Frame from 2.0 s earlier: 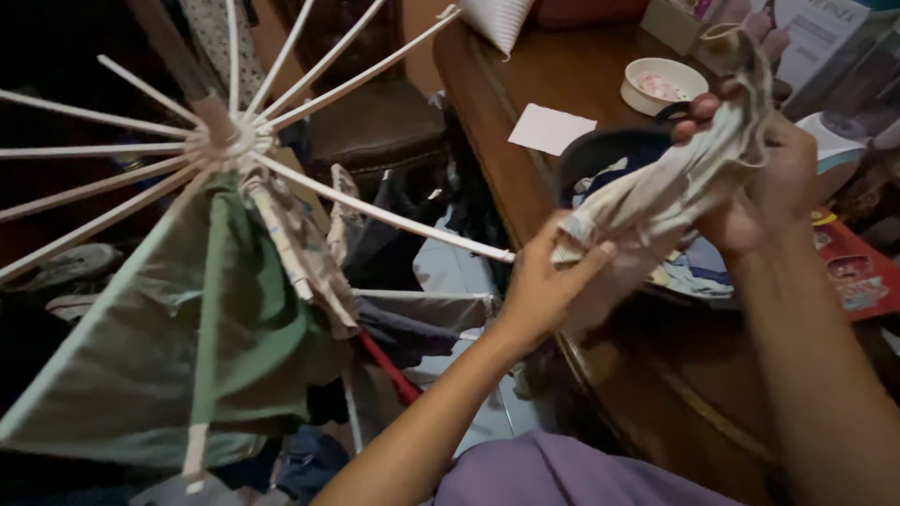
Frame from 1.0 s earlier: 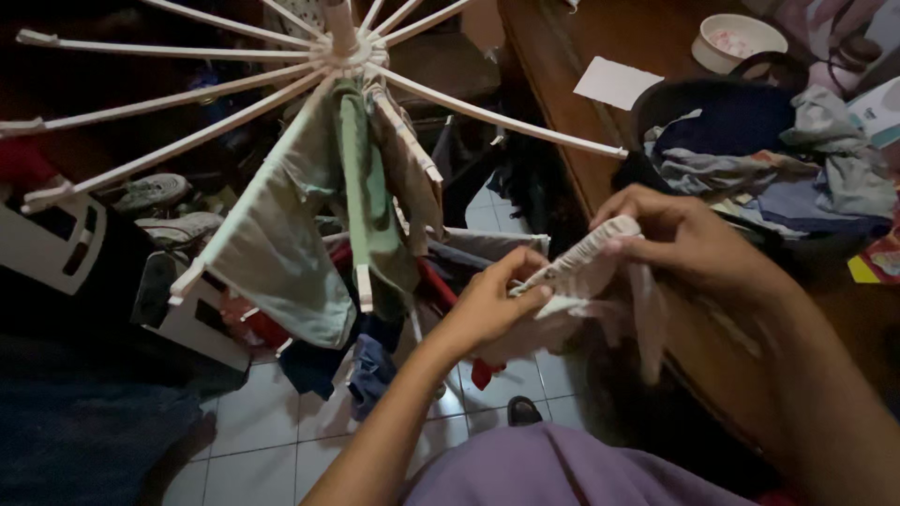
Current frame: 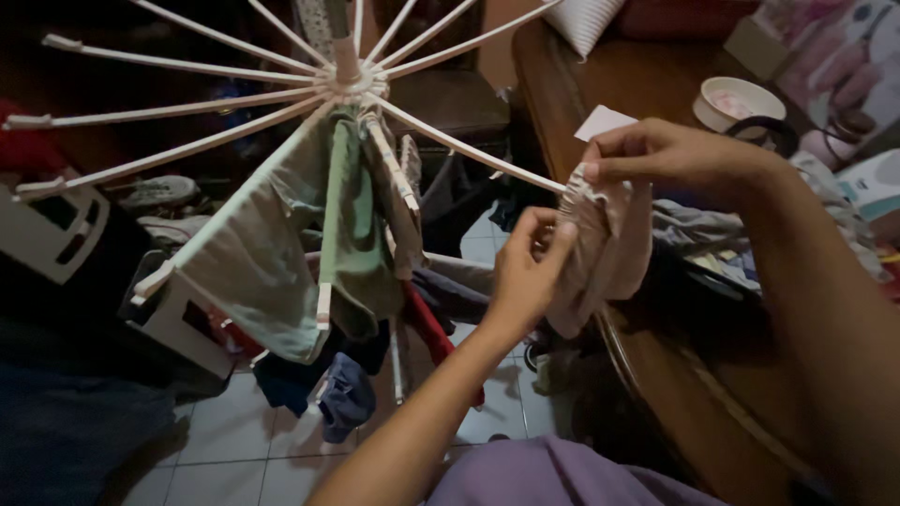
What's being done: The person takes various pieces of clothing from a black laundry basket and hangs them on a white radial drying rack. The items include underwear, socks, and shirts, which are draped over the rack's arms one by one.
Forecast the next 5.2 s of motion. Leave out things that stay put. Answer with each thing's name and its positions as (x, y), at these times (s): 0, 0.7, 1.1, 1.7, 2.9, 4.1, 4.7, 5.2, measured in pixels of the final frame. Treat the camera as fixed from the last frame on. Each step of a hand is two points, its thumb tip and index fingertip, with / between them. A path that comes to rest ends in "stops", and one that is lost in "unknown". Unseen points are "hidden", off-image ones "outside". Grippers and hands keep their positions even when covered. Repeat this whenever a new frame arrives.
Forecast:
cream shorts with yellow tag: (602, 246) (526, 219) (487, 182) (453, 181) (461, 206) (409, 208) stops
light gray shorts: (708, 224) (708, 224) (708, 224) (708, 224) (708, 224) (693, 233) (790, 212) (827, 170)
left hand: (571, 229)/(565, 228) (463, 197)/(443, 192) (494, 206)/(471, 194) (484, 167)/(438, 155) (473, 230)/(448, 223) (701, 239)/(682, 209) (720, 209)/(715, 206) (825, 227)/(805, 138)
right hand: (589, 176)/(593, 197) (449, 136)/(458, 139) (396, 110)/(411, 112) (411, 73)/(396, 90) (490, 229)/(468, 240) (718, 239)/(725, 219) (875, 177)/(846, 165) outside/(861, 105)

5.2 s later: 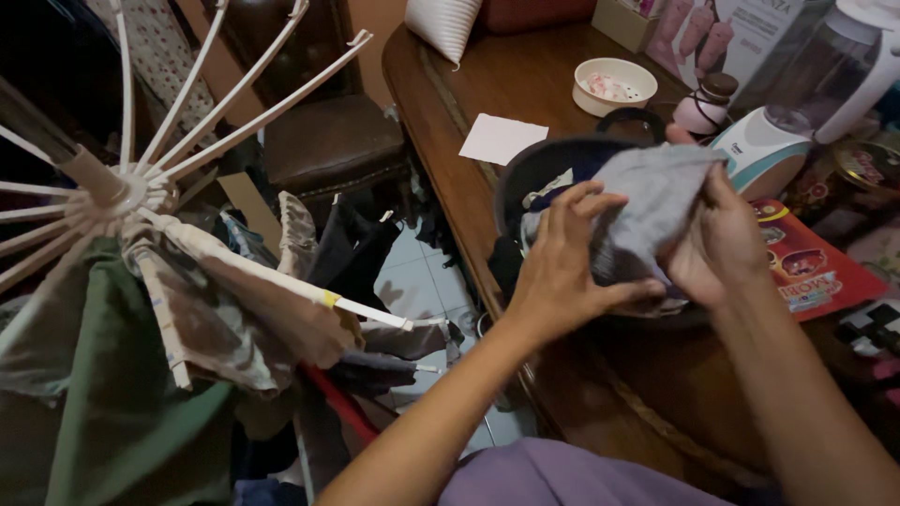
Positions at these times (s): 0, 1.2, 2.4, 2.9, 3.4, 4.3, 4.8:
cream shorts with yellow tag: (260, 306) (260, 306) (61, 357) (2, 381) stops
light gray shorts: (650, 211) (452, 280) outside outside outside outside outside
white radial drying rack: (115, 200) (104, 213) (145, 201) (128, 212) stops
left hand: (651, 287)/(608, 195) (357, 364)/(336, 346) outside outside outside outside outside
right hand: (718, 156)/(672, 126) (441, 183)/(428, 185) outside outside outside/(28, 494) outside (197, 494)/(258, 473)

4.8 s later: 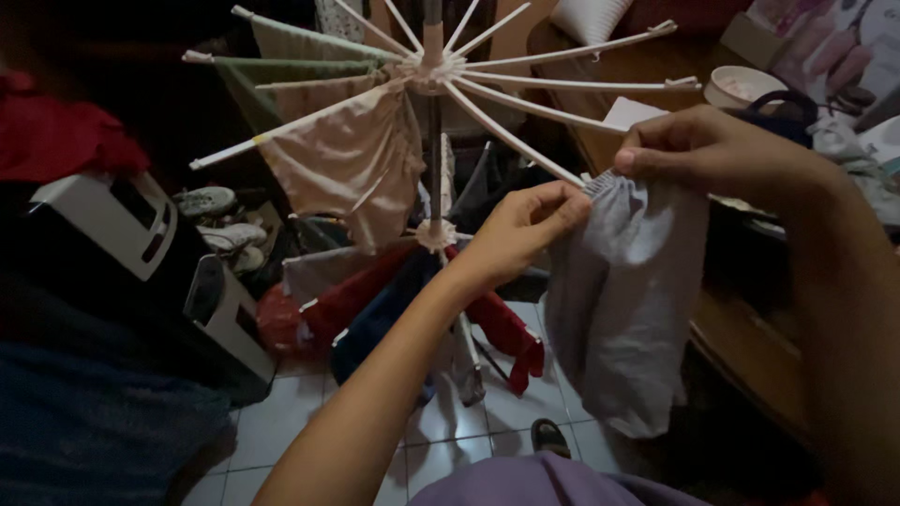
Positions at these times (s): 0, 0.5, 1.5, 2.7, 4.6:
light gray shorts: (626, 288) (550, 214) (539, 191) (504, 164) (493, 195)
left hand: (582, 204)/(590, 220) (497, 144)/(497, 162) (505, 116)/(490, 132) (545, 180)/(520, 165) (491, 179)/(476, 171)
right hand: (622, 165)/(626, 185) (523, 122)/(522, 124) (469, 100)/(482, 112) (509, 131)/(518, 139) (489, 224)/(475, 209)

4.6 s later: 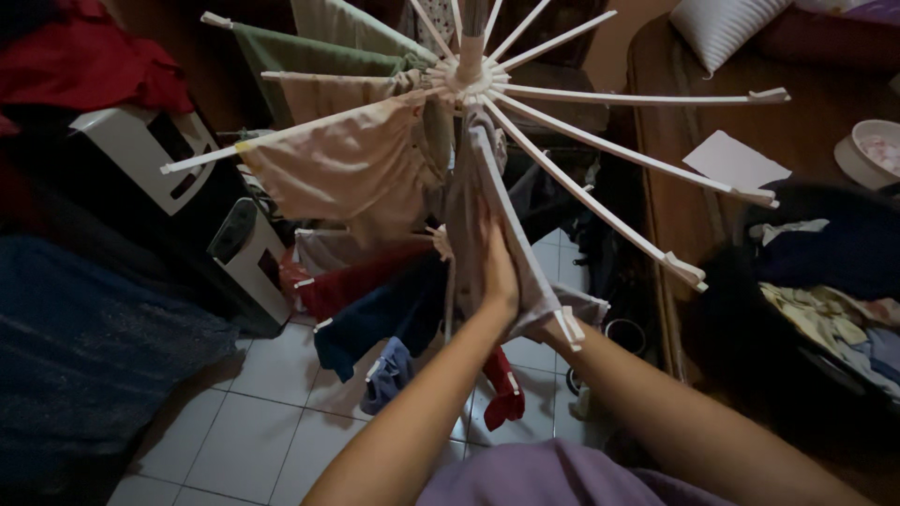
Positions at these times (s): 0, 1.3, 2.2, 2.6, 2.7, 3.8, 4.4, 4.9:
light gray shorts: (492, 232) (503, 234) (361, 220) (356, 192) stops
small black garment: hidden hidden hidden hidden hidden (750, 298) (758, 302) (804, 291)
white radial drying rack: (468, 80) (468, 80) (439, 87) (458, 72) stops
left hand: (490, 216)/(486, 197) (461, 279)/(446, 251) (263, 298)/(239, 260) (288, 314)/(255, 280) (313, 314)/(275, 279) (730, 344)/(727, 309) (768, 346)/(745, 294) (796, 272)/(805, 252)
right hand: (489, 257)/(482, 234) (668, 241)/(645, 214) (333, 320)/(348, 252) (262, 345)/(264, 274) (293, 344)/(295, 280) (776, 333)/(782, 302) (781, 304)/(795, 298) (843, 282)/(840, 280)

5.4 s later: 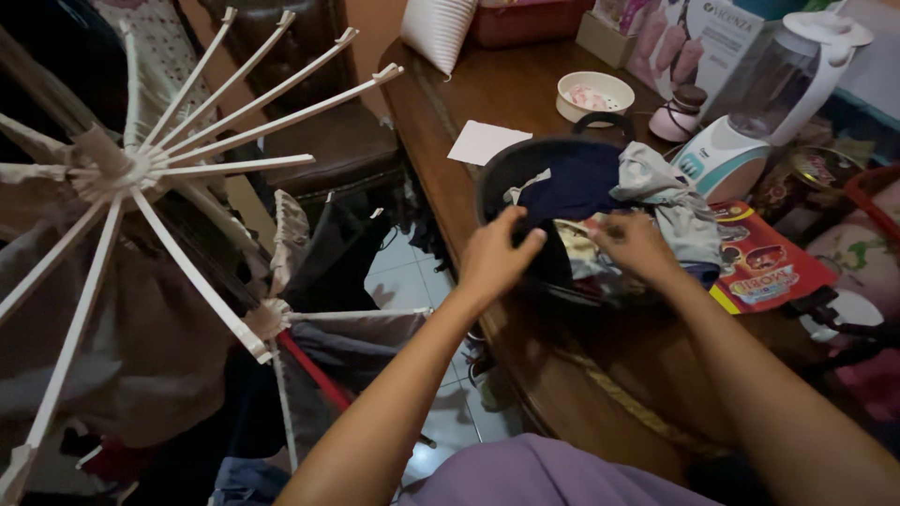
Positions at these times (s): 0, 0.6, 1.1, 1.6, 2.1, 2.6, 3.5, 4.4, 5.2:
navy garment with printed motif: (574, 183) (574, 187) (540, 205) (487, 235) (481, 268) (427, 349) (298, 443) outside outside
small black garment: (541, 250) (522, 250) hidden hidden hidden hidden hidden hidden hidden
left hand: (543, 237)/(523, 216) (565, 279)/(536, 261) (512, 221)/(495, 186) (434, 213)/(440, 212) (399, 249)/(430, 256) (404, 305)/(425, 298) (197, 454)/(262, 434) outside outside
right hand: (595, 242)/(600, 227) (591, 223)/(576, 211) (571, 195)/(558, 178) (528, 269)/(517, 232) (522, 239)/(505, 219) (452, 305)/(450, 282) (319, 421)/(322, 387) outside outside

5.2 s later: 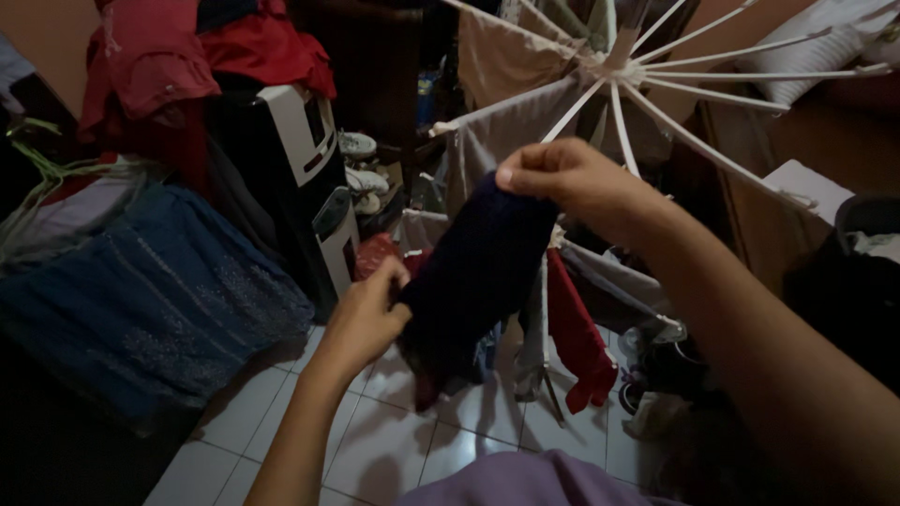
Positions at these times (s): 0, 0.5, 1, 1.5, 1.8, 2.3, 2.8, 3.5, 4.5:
navy garment with printed motif: (471, 281) (482, 247) (544, 200) (531, 217) (555, 194) (545, 219) (556, 194) (568, 185) (554, 192)
left hand: (406, 306)/(402, 287) (429, 232)/(426, 226) (507, 153)/(507, 160) (541, 164)/(528, 170) (536, 162)/(530, 170) (551, 162)/(548, 170) (513, 174)/(533, 171) (572, 192)/(542, 157) (508, 191)/(517, 187)
right hand: (498, 183)/(495, 196) (558, 119)/(568, 127) (588, 96)/(607, 100) (573, 113)/(585, 110) (610, 78)/(632, 99) (573, 129)/(584, 143) (585, 98)/(607, 125) (572, 140)/(580, 159) (631, 216)/(627, 206)

